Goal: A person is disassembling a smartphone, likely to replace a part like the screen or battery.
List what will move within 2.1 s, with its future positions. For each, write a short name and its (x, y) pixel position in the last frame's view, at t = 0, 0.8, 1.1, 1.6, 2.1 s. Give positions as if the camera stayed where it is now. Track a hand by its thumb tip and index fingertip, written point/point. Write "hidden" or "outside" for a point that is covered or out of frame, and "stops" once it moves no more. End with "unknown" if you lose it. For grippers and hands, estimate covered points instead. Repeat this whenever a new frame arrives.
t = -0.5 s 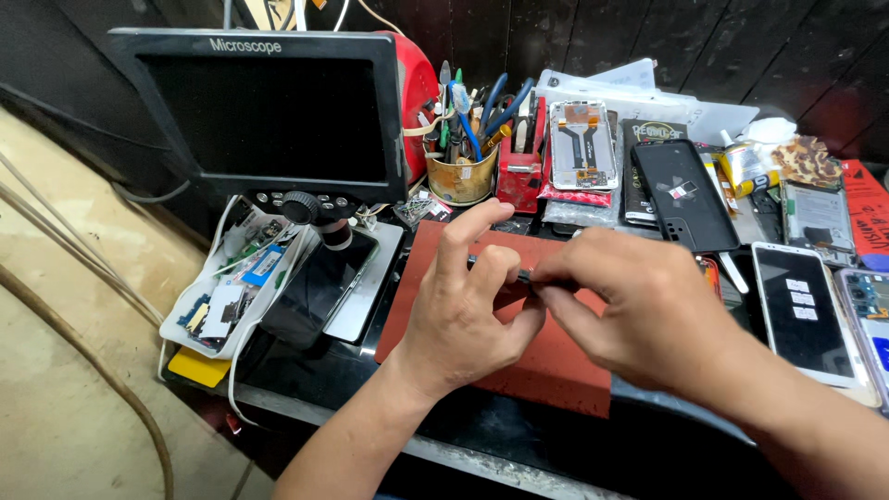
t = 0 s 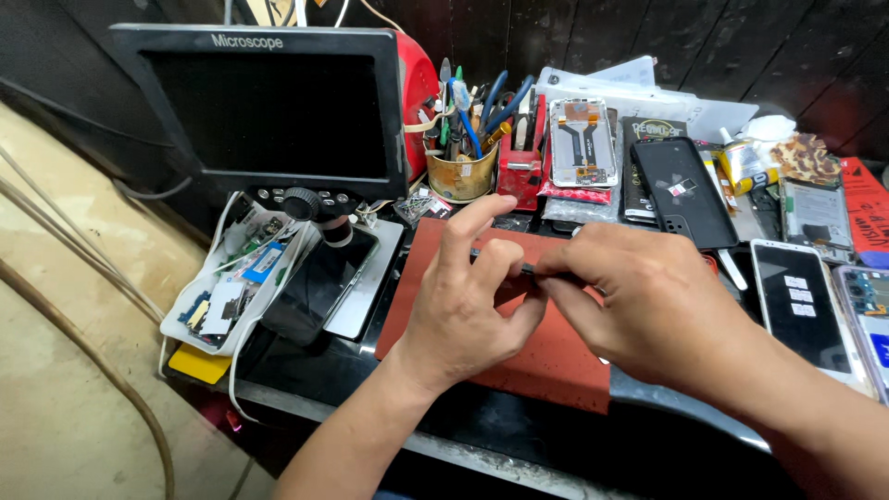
black smartphone part: (508, 271) (506, 271) (499, 270) (501, 273) (485, 284)
left hand: (531, 277)/(516, 271) (524, 279)/(503, 268) (524, 276)/(490, 267) (518, 272)/(506, 265) (508, 279)/(479, 279)
right hand: (557, 278)/(533, 270) (541, 269)/(529, 266) (549, 272)/(532, 271) (537, 280)/(535, 272) (583, 244)/(579, 233)

